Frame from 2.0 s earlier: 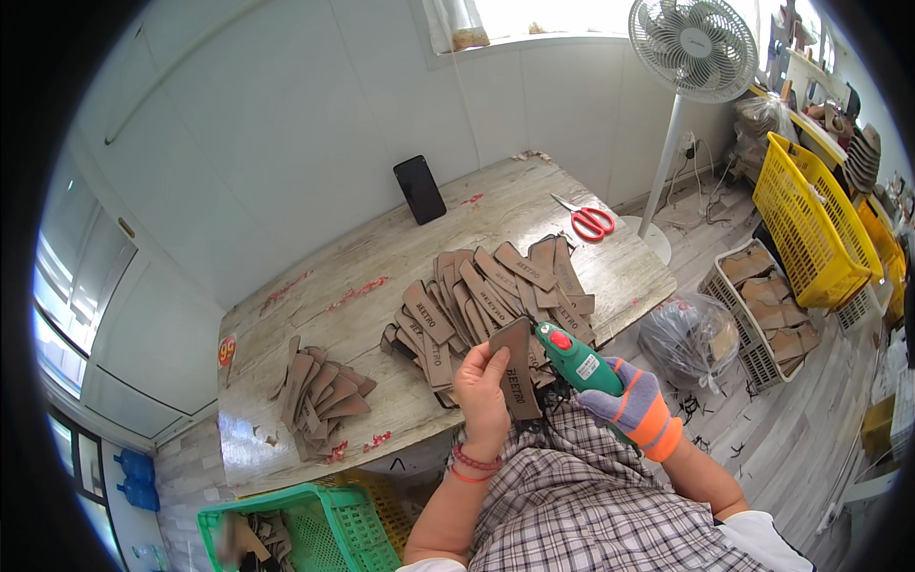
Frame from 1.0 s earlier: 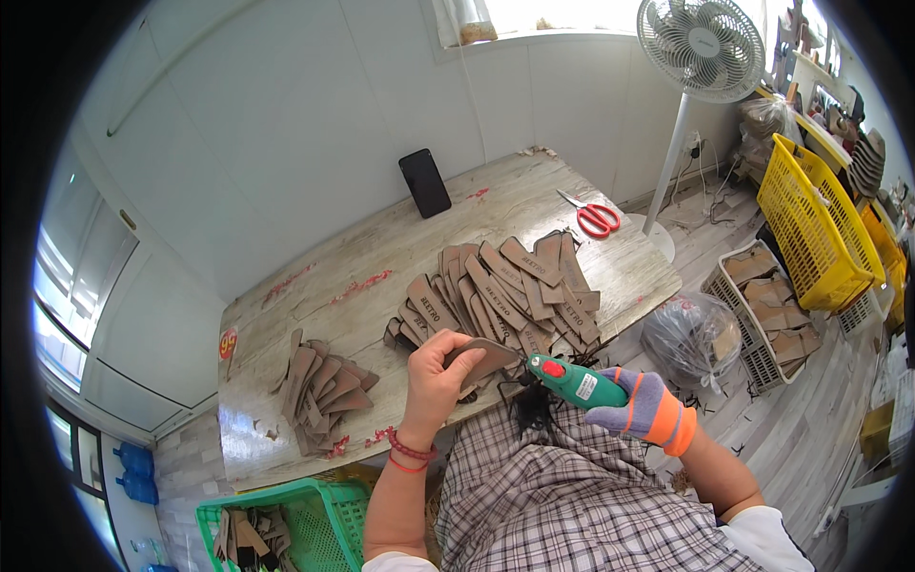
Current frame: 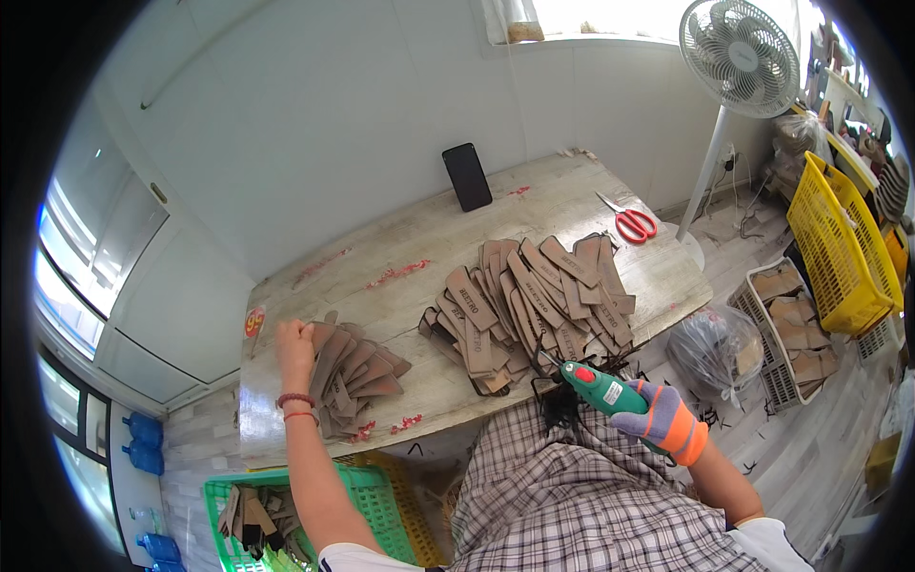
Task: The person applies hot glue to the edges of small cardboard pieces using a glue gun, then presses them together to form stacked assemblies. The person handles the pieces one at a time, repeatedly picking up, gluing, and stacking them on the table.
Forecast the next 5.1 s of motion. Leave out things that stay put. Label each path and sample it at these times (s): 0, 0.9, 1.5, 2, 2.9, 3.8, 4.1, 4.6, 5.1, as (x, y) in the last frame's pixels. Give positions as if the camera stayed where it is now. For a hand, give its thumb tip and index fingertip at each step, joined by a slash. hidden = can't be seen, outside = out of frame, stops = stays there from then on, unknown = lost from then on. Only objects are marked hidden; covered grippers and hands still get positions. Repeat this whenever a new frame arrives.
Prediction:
green handheld electric tool: (603, 389) (588, 393) (579, 385) (595, 374) (606, 365) (605, 383) (606, 390) (602, 394) (608, 381)
brown printed flat piece: hidden (461, 340) (488, 371) (535, 349) (566, 365) (520, 364) (513, 364) (524, 377) (455, 314)
left hand: (314, 329)/(308, 330) (447, 335)/(429, 328) (449, 351)/(445, 357) (509, 333)/(504, 336) (548, 356)/(549, 354) (510, 356)/(509, 355) (508, 360)/(503, 357) (528, 373)/(522, 370) (429, 318)/(428, 312)
right hand: (611, 423)/(613, 399) (595, 426)/(598, 400) (580, 423)/(589, 388) (593, 411)/(602, 383) (604, 403)/(613, 374) (606, 421)/(612, 384) (613, 428)/(614, 391) (611, 431)/(613, 389) (610, 416)/(614, 387)

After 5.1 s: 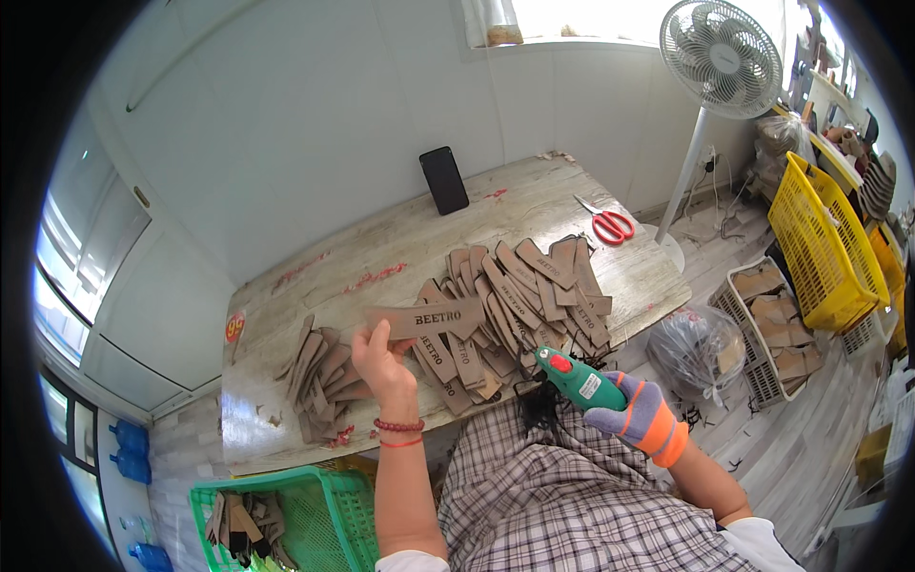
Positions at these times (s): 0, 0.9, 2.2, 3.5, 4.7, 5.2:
brown printed flat piece: (427, 319) (464, 348) hidden hidden hidden hidden
brown printed flat piece: (436, 356) (436, 356) (443, 328) (533, 377) (488, 365) (502, 382)
left hand: (401, 323)/(401, 317) (509, 367)/(502, 356) (426, 323)/(423, 319) (515, 360)/(519, 355) (488, 363)/(485, 361) (508, 372)/(505, 368)
right hand: (585, 417)/(589, 387) (571, 429)/(581, 401) (565, 412)/(577, 386) (579, 405)/(589, 377) (589, 431)/(591, 392) (581, 425)/(584, 388)

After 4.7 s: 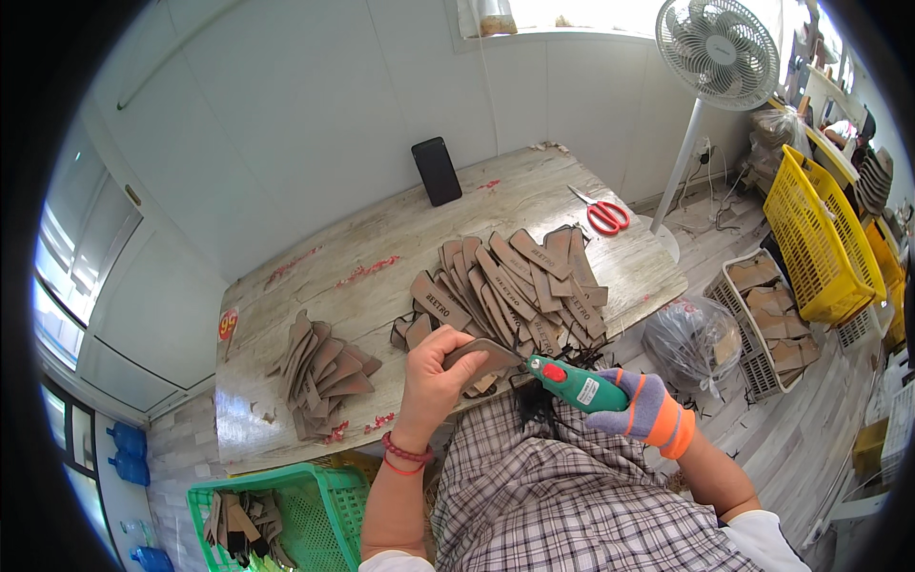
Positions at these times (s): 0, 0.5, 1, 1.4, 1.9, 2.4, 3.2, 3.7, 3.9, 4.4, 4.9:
green handheld electric tool: (579, 386) (568, 383) (567, 385) (563, 390) (565, 388) (558, 384) (558, 383) (569, 368) (574, 366) (579, 364) (575, 372)
brown printed flat piece: (483, 357) (498, 375) (455, 377) (450, 342) (472, 342) (441, 353) hidden hidden hidden hidden hidden
brown printed flat piece: (429, 349) (429, 349) (429, 349) (429, 349) (429, 349) (435, 355) (442, 361) (516, 340) (526, 346) (529, 375) (498, 360)
left hand: (483, 355)/(480, 353) (504, 364)/(500, 360) (447, 374)/(447, 367) (480, 361)/(478, 354) (497, 363)/(495, 353) (461, 371)/(458, 363) (432, 349)/(430, 347) (492, 335)/(488, 335) (511, 341)/(506, 344) (513, 358)/(515, 353) (493, 355)/(494, 350)
right hand: (588, 425)/(589, 384) (579, 418)/(581, 380) (570, 420)/(574, 391) (564, 425)/(576, 390) (568, 422)/(575, 392) (562, 418)/(570, 388) (560, 418)/(569, 392) (568, 404)/(580, 379) (572, 400)/(584, 375) (579, 401)/(589, 374) (576, 408)/(586, 378)

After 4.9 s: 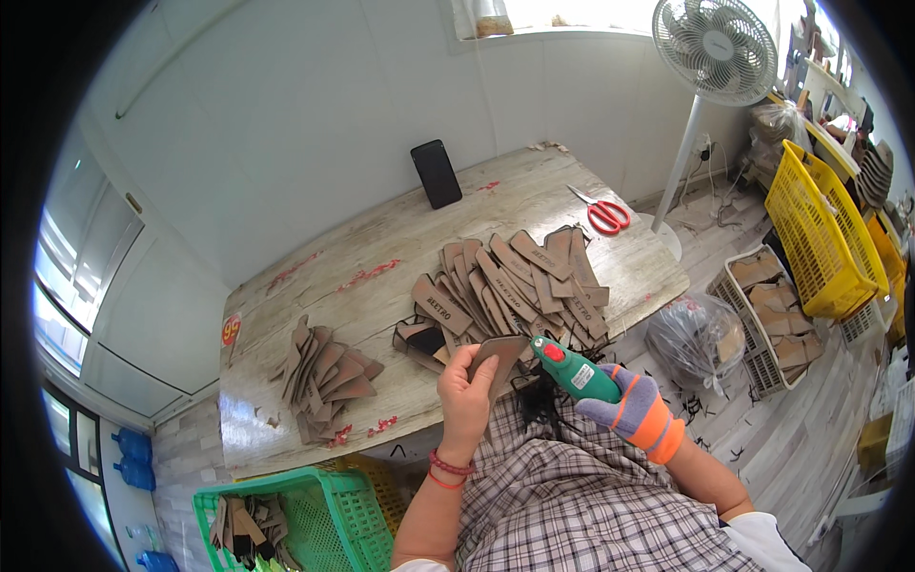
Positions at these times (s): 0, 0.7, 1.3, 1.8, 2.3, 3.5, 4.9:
green handheld electric tool: (576, 373) (571, 392) (574, 374) (556, 389) (553, 388) (562, 381) (575, 362)
brown printed flat piece: (497, 363) (480, 369) (456, 355) (453, 362) (447, 352) (310, 351) (310, 351)
brown printed flat piece: (442, 305) (442, 305) (442, 305) (442, 305) (442, 305) (444, 305) (523, 340)
left hand: (494, 358)/(495, 352) (485, 367)/(484, 364) (451, 339)/(445, 337) (477, 372)/(478, 367) (485, 367)/(484, 362) (428, 304)/(408, 308) (506, 333)/(501, 332)
right hand: (578, 410)/(588, 379) (580, 427)/(584, 393) (578, 410)/(582, 383) (560, 423)/(571, 398) (556, 423)/(569, 393) (564, 414)/(573, 390) (573, 398)/(584, 370)

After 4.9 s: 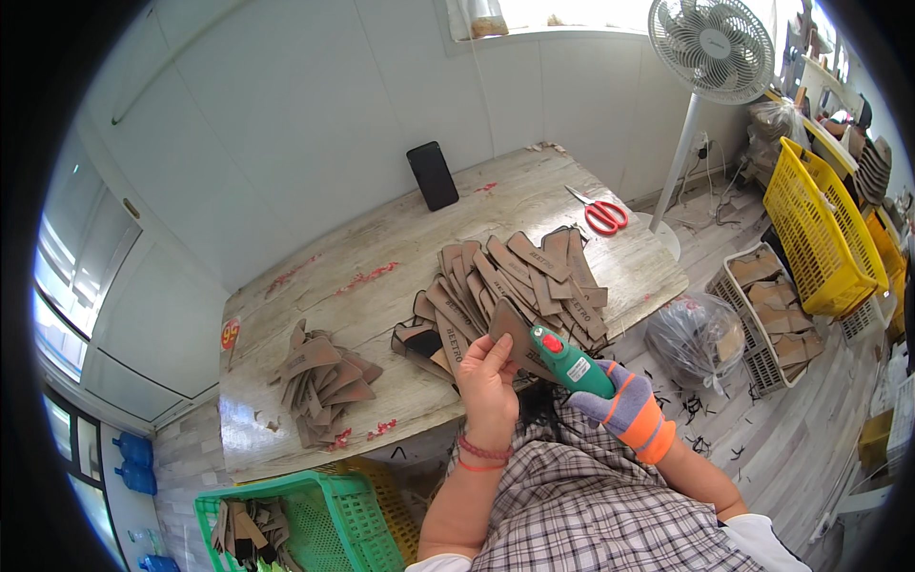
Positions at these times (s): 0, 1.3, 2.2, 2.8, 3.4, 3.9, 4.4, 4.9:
green handheld electric tool: (573, 365) (571, 385) (564, 392) (560, 392) (560, 393) (560, 391) (550, 395) (565, 378)
brown printed flat piece: (520, 343) (481, 361) (483, 375) (285, 345) hidden hidden hidden hidden
brown printed flat piece: (453, 345) (453, 345) (453, 345) (453, 345) (456, 356) (472, 385) (407, 391) (506, 356)
left hand: (504, 336)/(498, 336) (474, 354)/(472, 352) (486, 369)/(481, 369) (287, 326)/(278, 321) (448, 334)/(433, 343) (454, 361)/(451, 359) (390, 380)/(394, 378) (480, 348)/(477, 344)
right hand: (571, 400)/(582, 372) (579, 420)/(583, 388) (576, 425)/(579, 391) (567, 423)/(571, 395) (569, 426)/(573, 403) (566, 424)/(572, 399) (558, 429)/(566, 400) (565, 413)/(573, 388)

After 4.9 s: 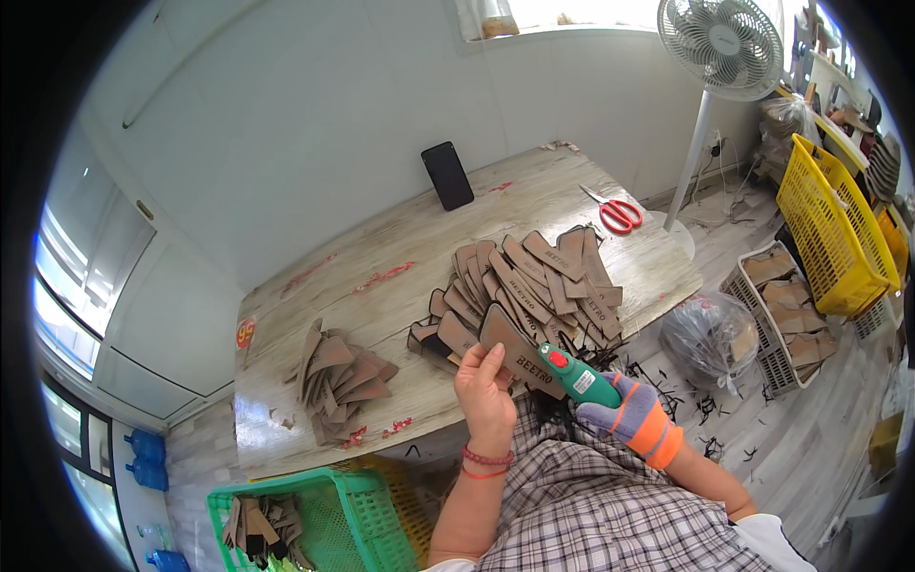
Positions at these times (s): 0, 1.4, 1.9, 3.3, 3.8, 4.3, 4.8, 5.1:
brown printed flat piece: (520, 355) (521, 386) (501, 373) (443, 316) (498, 351) (483, 346) (299, 345) (326, 355)
left hand: (496, 347)/(492, 343) (515, 361)/(520, 356) (495, 362)/(494, 361) (421, 322)/(420, 320) (520, 366)/(516, 351) (513, 361)/(512, 353) (331, 328)/(336, 327) (457, 340)/(434, 330)
right hand: (579, 412)/(588, 388) (596, 412)/(602, 383) (597, 423)/(601, 388) (596, 407)/(601, 379) (589, 415)/(600, 389) stops

